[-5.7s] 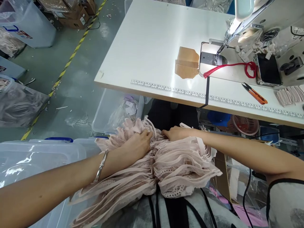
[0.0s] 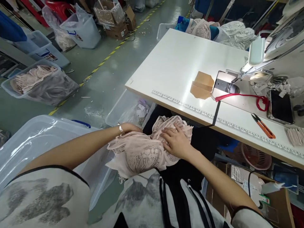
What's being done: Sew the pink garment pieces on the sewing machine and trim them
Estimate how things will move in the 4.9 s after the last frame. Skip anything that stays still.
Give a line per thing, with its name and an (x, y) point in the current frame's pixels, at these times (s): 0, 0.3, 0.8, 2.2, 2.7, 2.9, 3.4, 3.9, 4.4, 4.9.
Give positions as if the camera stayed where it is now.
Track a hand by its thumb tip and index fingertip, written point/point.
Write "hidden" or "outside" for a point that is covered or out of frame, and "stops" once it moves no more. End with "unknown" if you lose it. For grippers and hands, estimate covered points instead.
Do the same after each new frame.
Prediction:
stack of pink lace bra pieces: (152, 146) (153, 145) (156, 147) (158, 145) (157, 143) (154, 137) (156, 133) stops
left hand: (150, 137)/(149, 135) (137, 116)/(134, 116) (142, 157)/(149, 147) (159, 159)/(164, 150) (159, 157)/(163, 150) (152, 147)/(157, 141) (154, 148)/(158, 138) (145, 133)/(148, 134) (158, 139)/(160, 139) (156, 143)/(153, 143)
right hand: (159, 143)/(158, 138) (157, 129)/(156, 130) (169, 137)/(172, 137) (165, 132)/(168, 134) unknown

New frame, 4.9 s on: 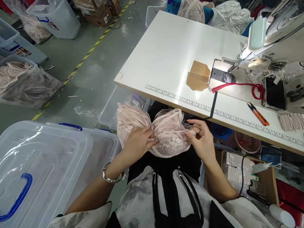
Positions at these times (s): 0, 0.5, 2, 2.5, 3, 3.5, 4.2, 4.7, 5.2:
left hand: (155, 140)/(151, 141) (160, 141)/(157, 146) (164, 147)/(159, 143) (165, 146)/(157, 144) (146, 137)/(143, 142) (150, 138)/(146, 143) (153, 139)/(148, 144) (152, 144)/(148, 145) (152, 147)/(143, 147)
right hand: (184, 132)/(187, 125) (194, 120)/(192, 120) (161, 138)/(164, 139) (161, 138)/(164, 138) (161, 139)/(165, 139) (161, 138)/(165, 139) (161, 137)/(165, 138) stops

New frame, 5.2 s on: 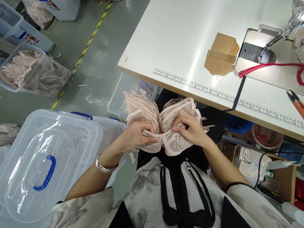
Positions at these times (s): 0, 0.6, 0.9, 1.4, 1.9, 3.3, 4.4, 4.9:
left hand: (161, 140)/(151, 140) (149, 135)/(148, 137) (154, 129)/(154, 132) (156, 129)/(160, 127) (163, 133)/(163, 137) (167, 137)/(164, 135) (168, 139)/(167, 136) (170, 139)/(169, 138)
right hand: (171, 128)/(174, 130) (169, 133)/(171, 136) (165, 122)/(165, 122) (166, 122)/(168, 125) (172, 129)/(171, 135) (169, 122)/(170, 127) (167, 127)/(170, 129) (173, 130)/(174, 134)

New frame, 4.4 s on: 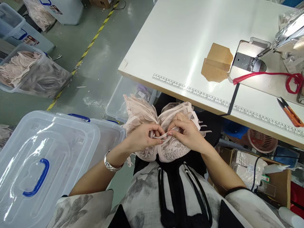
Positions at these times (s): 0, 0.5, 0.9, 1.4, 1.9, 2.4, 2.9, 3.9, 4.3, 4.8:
left hand: (166, 142)/(165, 139) (168, 143)/(167, 141) (167, 142)/(168, 140) (168, 142)/(169, 138) (169, 141)/(168, 139) (154, 137)/(151, 139) (154, 144)/(146, 141) (154, 141)/(149, 141) (149, 133)/(143, 138) (158, 131)/(162, 132)
right hand: (166, 131)/(168, 133) (171, 133)/(172, 137) (171, 134)/(172, 136) (173, 130)/(174, 135) (174, 129)/(177, 134) (171, 122)/(176, 129) (173, 120)/(179, 128) (173, 120)/(179, 127) (166, 137)/(170, 144) (167, 127)/(167, 132)

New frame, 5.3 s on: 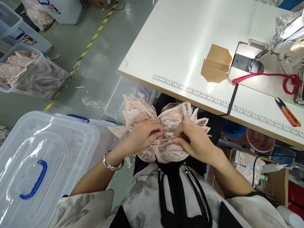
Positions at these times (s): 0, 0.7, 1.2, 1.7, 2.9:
left hand: (163, 133)/(163, 137) (166, 138)/(164, 139) (167, 138)/(164, 140) (171, 138)/(163, 141) (151, 125)/(151, 125)
right hand: (174, 134)/(176, 137) (170, 125)/(172, 130) (170, 125)/(172, 130) (169, 126)/(172, 131) (167, 123)/(164, 119)

